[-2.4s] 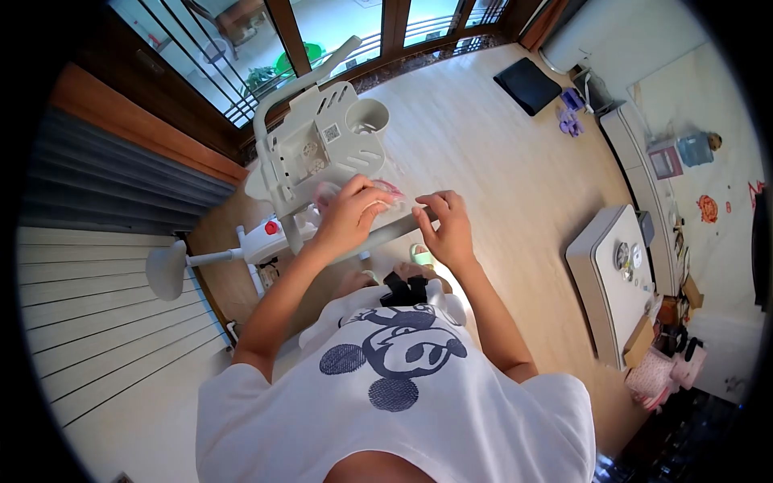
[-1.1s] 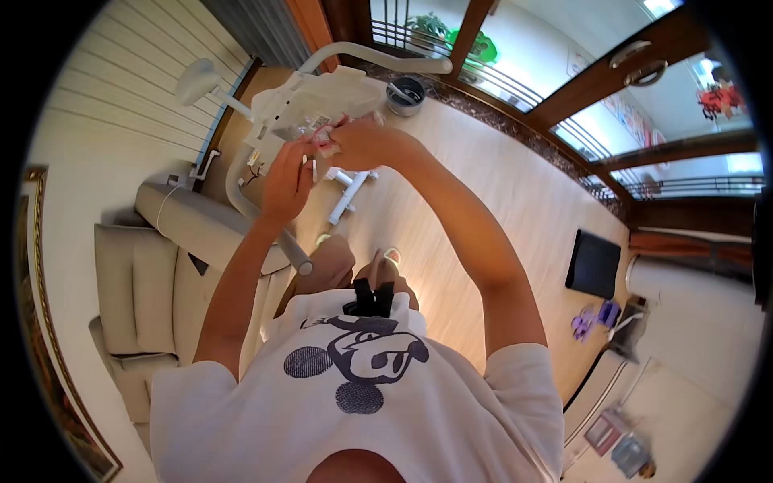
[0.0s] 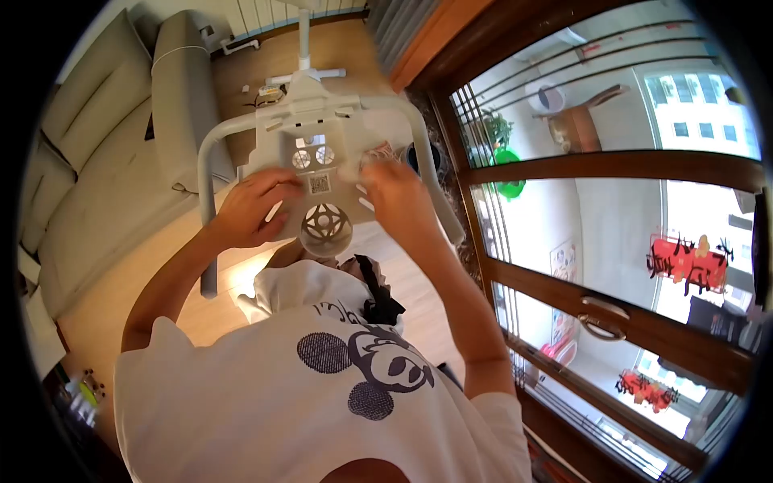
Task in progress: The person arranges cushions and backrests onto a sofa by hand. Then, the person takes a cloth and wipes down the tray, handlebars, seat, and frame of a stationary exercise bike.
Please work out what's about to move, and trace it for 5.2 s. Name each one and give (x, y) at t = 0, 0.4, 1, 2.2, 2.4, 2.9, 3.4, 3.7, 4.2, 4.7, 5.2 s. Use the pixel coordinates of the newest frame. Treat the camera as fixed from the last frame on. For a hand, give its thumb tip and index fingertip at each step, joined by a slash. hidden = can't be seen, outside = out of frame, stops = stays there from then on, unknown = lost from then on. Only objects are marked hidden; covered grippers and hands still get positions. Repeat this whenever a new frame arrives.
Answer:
pink and white cleaning cloth: (372, 162) (340, 120) (330, 100) (272, 104) (276, 122) (278, 133) (256, 124) (262, 118) (311, 127) (313, 161) (302, 146)
left hand: (282, 214)/(296, 195) (270, 219)/(275, 187) (220, 239)/(202, 230) (215, 241)/(204, 238) (212, 244)/(206, 239) (208, 244)/(205, 240) stops
right hand: (369, 187)/(370, 175) (362, 140)/(357, 132) (343, 106)/(342, 97) (279, 103)/(284, 103) (286, 148)/(288, 136) (275, 128)/(269, 117) (263, 127)/(246, 107) (291, 125)/(271, 111) (305, 123)/(303, 124) (303, 158)/(325, 155) (307, 160)/(313, 147)

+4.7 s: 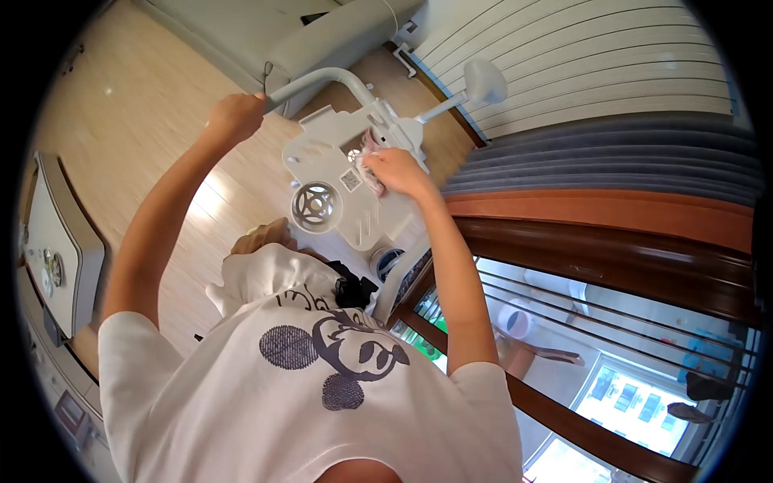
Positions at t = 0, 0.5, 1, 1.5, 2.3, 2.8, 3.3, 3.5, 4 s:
pink and white cleaning cloth: (368, 165) (372, 152) (359, 146) (367, 158) (312, 142) (343, 110) (302, 153) (340, 138) (368, 181)
right hand: (368, 156)/(377, 173) (364, 162)/(374, 161) (351, 147)/(355, 153) (362, 166)/(370, 162) (305, 156)/(311, 136) (335, 115)/(344, 108) (295, 175)/(298, 159) (324, 158)/(332, 140) (355, 191)/(368, 178)

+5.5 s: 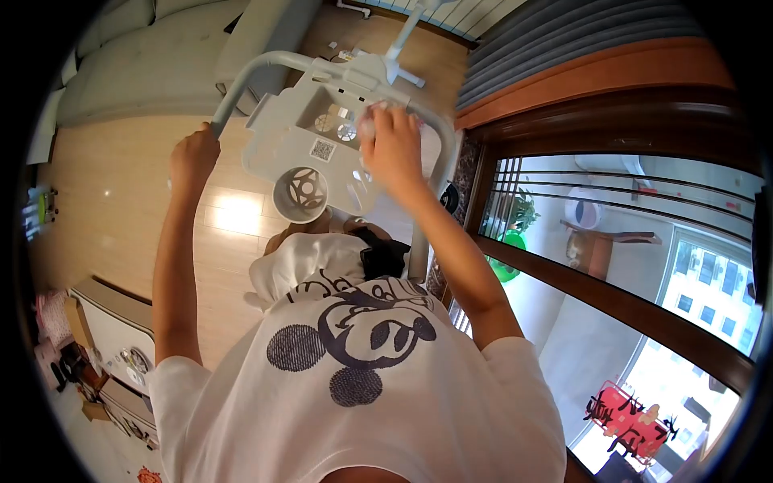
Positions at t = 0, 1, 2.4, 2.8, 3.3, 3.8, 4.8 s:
pink and white cleaning cloth: (372, 123) (418, 107) (307, 59) (350, 75) (313, 68) (315, 106) (323, 111)
right hand: (368, 132)/(376, 111) (423, 104)/(427, 82) (314, 72)/(321, 70) (352, 106)/(334, 95) (322, 90)/(310, 76) (311, 122)/(315, 110) (319, 92)/(316, 101)

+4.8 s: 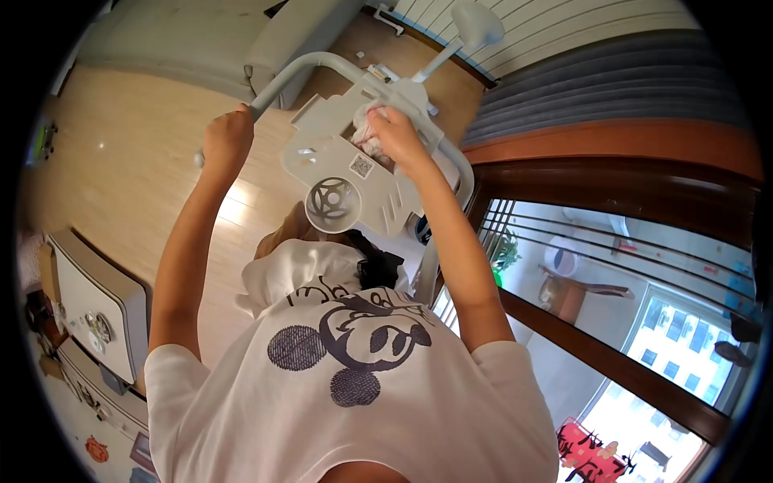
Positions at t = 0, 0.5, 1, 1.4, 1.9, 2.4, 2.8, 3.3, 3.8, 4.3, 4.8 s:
pink and white cleaning cloth: (367, 128) (379, 187) (432, 182) (394, 256) (419, 204) (440, 162) (441, 159) (355, 240) (334, 237) (315, 190) (305, 235)
left hand: (242, 119)/(239, 123) (243, 119)/(239, 123) (337, 132)/(353, 104) (364, 190)/(389, 158) (357, 199)/(391, 165) (359, 201)/(390, 168) (362, 202)/(390, 167) (356, 192)/(387, 167) (318, 182)/(357, 179) (326, 168)/(353, 182) (322, 169)/(352, 179)
right hand: (370, 110)/(362, 117) (380, 219)/(381, 202) (441, 175)/(440, 173) (411, 260)/(412, 244) (410, 187)/(403, 171) (433, 171)/(431, 154) (437, 162)/(435, 155) (374, 228)/(365, 218) (342, 247)/(350, 226) (338, 212)/(348, 189) (328, 256)/(331, 235)

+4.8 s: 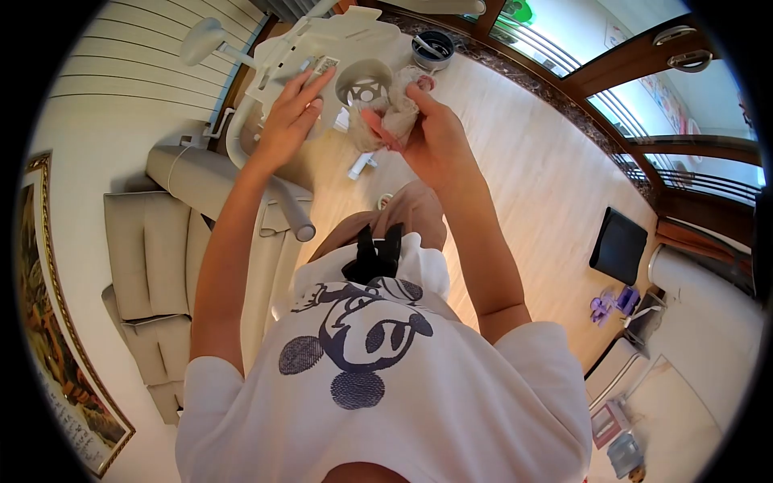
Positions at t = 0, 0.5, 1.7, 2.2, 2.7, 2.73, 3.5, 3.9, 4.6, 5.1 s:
pink and white cleaning cloth: (389, 115) (389, 119) (336, 145) (535, 34) (445, 9) (445, 7) outside (431, 11) (289, 22) (339, 13)
left hand: (318, 101)/(330, 72) (302, 110)/(317, 82) (272, 170)/(258, 121) (258, 142)/(266, 103) (310, 65)/(326, 33) (313, 66)/(328, 34) (402, 73)/(410, 42) (449, 97)/(452, 57) (415, 18)/outside (440, 8)/outside
right hand: (412, 87)/(391, 87) (407, 97)/(378, 90) (364, 129)/(336, 116) (591, 30)/(544, 11) outside/(424, 11) (421, 1)/(417, 11) outside (425, 20)/(420, 22) (313, 26)/(295, 24) (340, 7)/(334, 7)

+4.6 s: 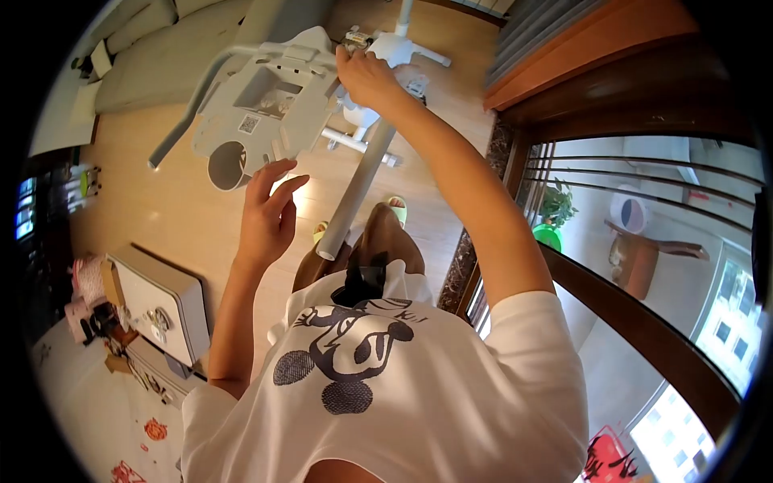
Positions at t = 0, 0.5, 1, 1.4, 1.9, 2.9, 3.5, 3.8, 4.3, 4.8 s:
pink and white cleaning cloth: (353, 51) (375, 99) (333, 209) (322, 298) (325, 46) (306, 33) (356, 121) (285, 64) (231, 48) (152, 135)
left hand: (283, 202)/(304, 178) (293, 226)/(316, 206) (267, 270)/(282, 257) (230, 288)/(237, 278) (168, 250)/(172, 235) (138, 164)/(141, 147) (124, 162)/(125, 150) (127, 152)/(129, 141) (116, 175)/(117, 163) (130, 173)/(132, 158)
right hand: (352, 77)/(350, 57) (379, 98)/(391, 90) (336, 201)/(332, 194) (314, 282)/(306, 268) (305, 44)/(323, 41) (288, 25)/(289, 23) (357, 97)/(360, 97) (294, 20)/(311, 3) (217, 50)/(232, 45) (144, 156)/(154, 150)

